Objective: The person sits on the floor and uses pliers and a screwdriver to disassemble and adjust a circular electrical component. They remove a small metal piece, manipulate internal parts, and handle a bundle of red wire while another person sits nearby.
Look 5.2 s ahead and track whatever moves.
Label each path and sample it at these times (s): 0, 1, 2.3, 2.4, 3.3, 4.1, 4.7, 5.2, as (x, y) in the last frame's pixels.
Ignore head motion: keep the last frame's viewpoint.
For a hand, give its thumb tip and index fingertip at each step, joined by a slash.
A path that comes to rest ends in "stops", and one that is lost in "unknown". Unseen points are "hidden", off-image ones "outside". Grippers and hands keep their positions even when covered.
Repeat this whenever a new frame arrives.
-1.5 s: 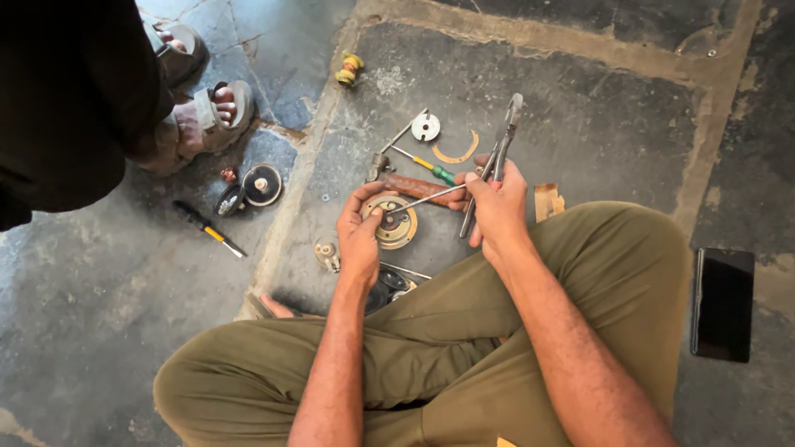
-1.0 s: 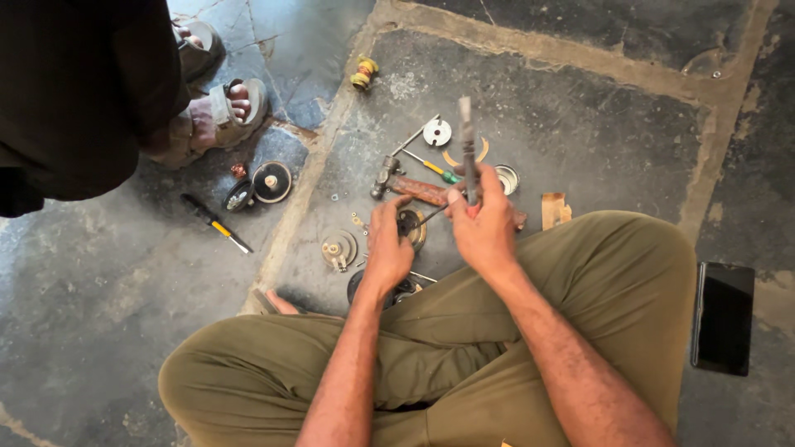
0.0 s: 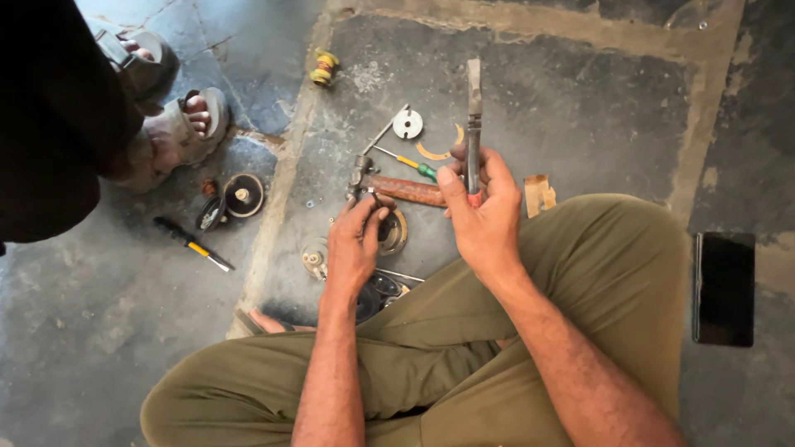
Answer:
red-handled pliers: (473, 130) (423, 166) (437, 151) (422, 199) (459, 135) (435, 152) (440, 123) (444, 99)
round brass-coloured housing: (388, 230) (384, 226) (388, 232) (387, 230) (376, 229) (377, 232) (375, 237) (370, 228)
thin metal rod: (371, 197) (374, 199) (398, 190) (394, 192) (360, 192) (372, 193) (373, 193) (362, 182)
left hand: (383, 210)/(386, 202) (382, 206)/(383, 196) (392, 210)/(394, 193) (389, 205)/(393, 189) (366, 202)/(370, 195) (373, 211)/(375, 203) (373, 210)/(373, 200) (362, 210)/(366, 204)
right hand: (444, 172)/(455, 150) (422, 213)/(438, 163) (443, 204)/(443, 142) (430, 223)/(414, 175) (458, 198)/(472, 122) (443, 208)/(451, 138) (430, 206)/(420, 139) (453, 183)/(457, 114)

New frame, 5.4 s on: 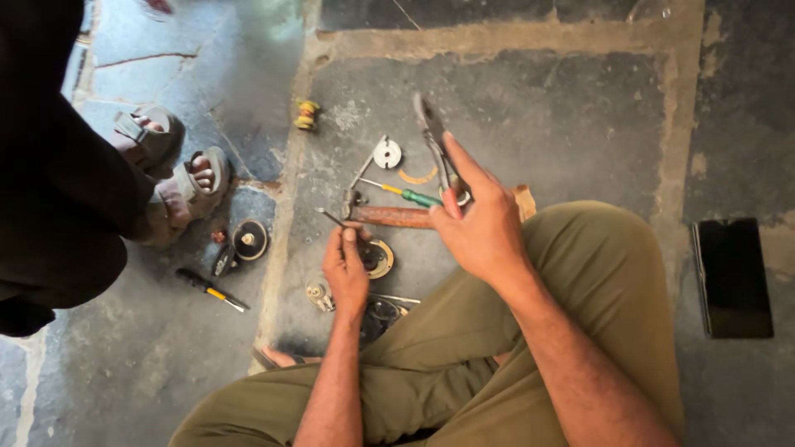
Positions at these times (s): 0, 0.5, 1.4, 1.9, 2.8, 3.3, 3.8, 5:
red-handled pliers: (439, 151) (421, 160) (392, 228) (425, 157) (407, 229) (413, 182) (406, 207) (425, 216)
round brass-coloured housing: (374, 258) (379, 260) (384, 266) (382, 260) (388, 266) (391, 264) (392, 267) (340, 252)
thin metal rod: (335, 220) (359, 230) (374, 234) (357, 228) (365, 230) (363, 239) (394, 231) (345, 284)
left hand: (350, 231)/(360, 228) (364, 239)/(373, 236) (382, 246)/(384, 240) (366, 238)/(375, 241) (374, 242)/(380, 247) (371, 245)/(377, 243) (394, 251)/(392, 242) (318, 262)/(328, 247)
right hand: (437, 203)/(445, 128) (430, 211)/(436, 137) (412, 260)/(392, 202) (441, 219)/(442, 147) (419, 243)/(403, 187) (429, 231)/(426, 163) (423, 242)/(422, 187) (413, 232)/(423, 230)

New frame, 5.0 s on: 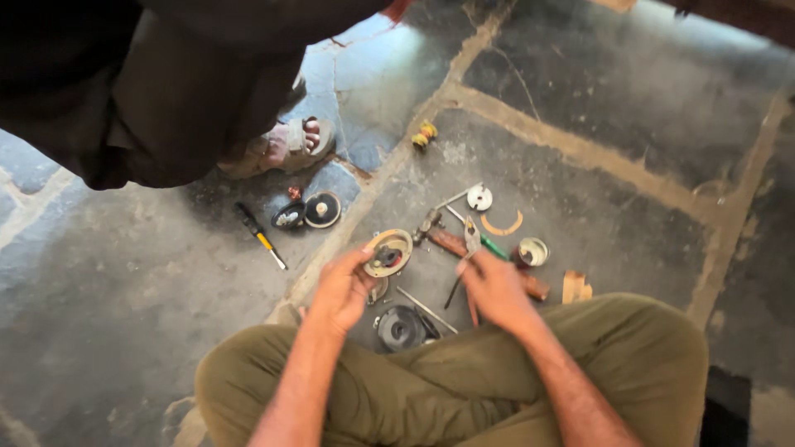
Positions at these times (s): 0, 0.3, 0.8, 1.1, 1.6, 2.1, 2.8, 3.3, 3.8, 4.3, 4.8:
round brass-coloured housing: (388, 253) (392, 236) (384, 234) (378, 241) (362, 245) (384, 252) (359, 250) (357, 245) (363, 252) (362, 254) (336, 255)
green and yellow screwdriver: (482, 237) (449, 222) (451, 208) (411, 232) (363, 261) (385, 269) (378, 281) (364, 278) (385, 285) (403, 280) (392, 287)
left hand: (368, 252)/(377, 244) (379, 233)/(387, 223) (366, 228)/(363, 229) (351, 215)/(359, 222) (341, 229)/(357, 225) (375, 225)/(393, 232) (336, 222)/(359, 228) (332, 217)/(350, 227) (341, 226)/(369, 218) (343, 228)/(378, 217) (314, 240)/(339, 231)
right hand: (464, 265)/(469, 268) (477, 225)/(479, 212) (483, 224)/(496, 218) (441, 259)/(452, 237) (399, 303)/(386, 272) (409, 302)/(397, 276) (400, 316)/(380, 280) (401, 311)/(373, 277) (407, 301)/(397, 275) (408, 299)/(392, 282) (382, 320)/(379, 284)

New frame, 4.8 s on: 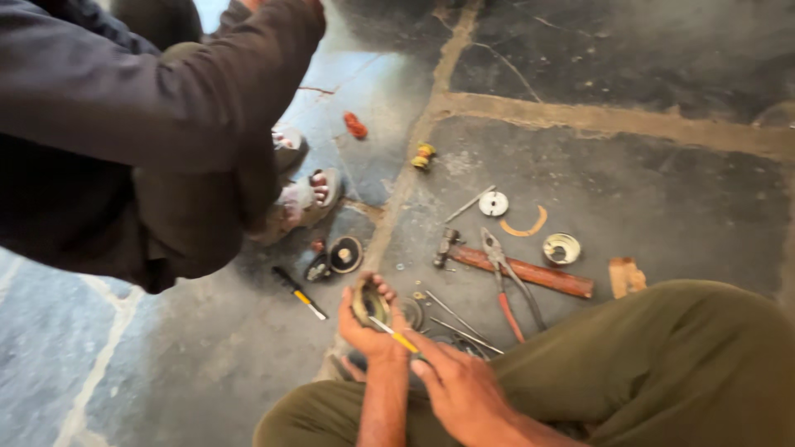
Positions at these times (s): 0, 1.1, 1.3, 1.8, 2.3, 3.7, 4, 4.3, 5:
round brass-coloured housing: (370, 304) (374, 285) (375, 287) (389, 286) (388, 292) (393, 289) (396, 292) (410, 295) (404, 297)
green and yellow screwdriver: (405, 341) (420, 293) (416, 301) (429, 301) (409, 302) (426, 292) (436, 302) stops
left hand: (346, 295)/(367, 280) (335, 280)/(385, 267) (342, 279)/(387, 267) (346, 284)/(401, 272) (358, 284)/(391, 276) (357, 282)/(396, 273) (360, 284)/(395, 271) (374, 280)/(412, 277) (368, 268)/(401, 271)
right hand: (418, 367)/(408, 331) (440, 323)/(427, 292) (441, 333)/(424, 304) (460, 334)/(429, 297) (443, 328)/(410, 299) (444, 320)/(432, 289) (455, 328)/(441, 298) (458, 317)/(443, 290) (461, 319)/(437, 294)

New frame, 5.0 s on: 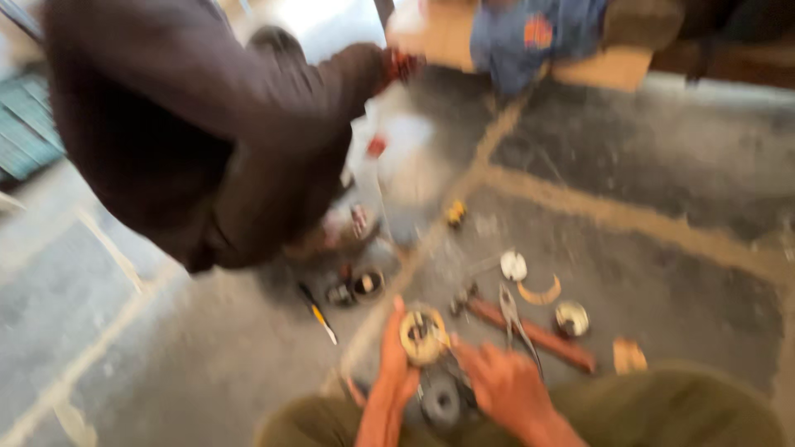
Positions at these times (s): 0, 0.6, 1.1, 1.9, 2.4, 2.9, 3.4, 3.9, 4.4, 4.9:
round brass-coloured housing: (422, 335) (413, 327) (427, 342) (412, 331) (418, 331) (406, 333) (415, 326) (416, 338) stops
green and yellow screwdriver: (452, 346) (448, 348) (460, 354) (446, 349) (453, 356) (446, 354) (457, 333) (447, 348) (444, 346) (436, 351)
left hand: (396, 300)/(424, 310) (389, 305)/(428, 304) (411, 316)/(446, 320) (383, 309)/(427, 307) (395, 312)/(429, 302) (387, 319)/(429, 317) (381, 314)/(422, 299) (384, 310)/(424, 305) (382, 315)/(428, 305) (387, 314)/(421, 309)
right hand: (472, 369)/(454, 338) (454, 364)/(449, 336) (468, 367)/(460, 347) (456, 369)/(451, 343) (455, 368)/(452, 348) (460, 357)/(443, 350) (465, 347)/(458, 326) (457, 368)/(448, 341) (455, 367)/(448, 340) (443, 375)/(439, 343)

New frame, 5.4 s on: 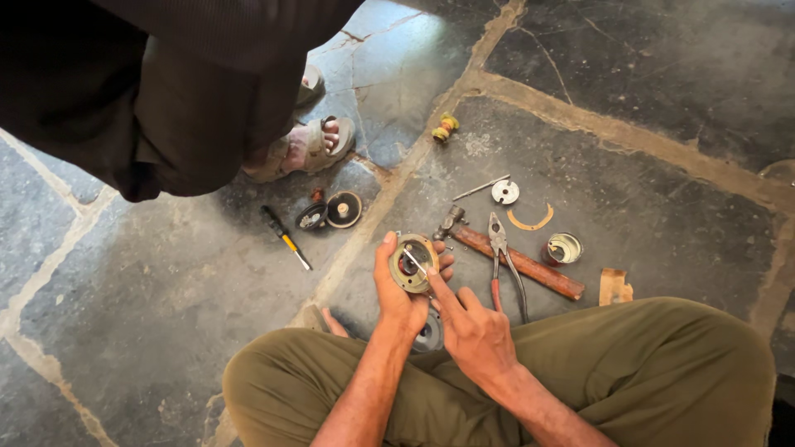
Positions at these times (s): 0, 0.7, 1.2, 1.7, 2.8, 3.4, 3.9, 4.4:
round brass-coloured housing: (412, 263) (427, 271) (405, 266) (403, 264) (405, 276) (422, 253) (439, 258) (425, 255)
green and yellow screwdriver: (425, 273) (447, 273) (470, 257) (454, 278) (452, 285) (455, 261) (469, 270) (477, 264)
left hand: (388, 236)/(424, 238) (413, 238)/(442, 254) (377, 243)/(414, 239) (364, 243)/(410, 230) (382, 248)/(413, 244) (415, 244)/(423, 234) (436, 265)/(439, 232) (431, 261)/(419, 232)
right hand: (438, 306)/(430, 271) (461, 298)/(450, 267) (477, 274)/(479, 257) (457, 293)/(457, 270) (467, 291)/(463, 296) (460, 273)/(463, 258) (475, 278)/(477, 275) (482, 280)/(483, 260)

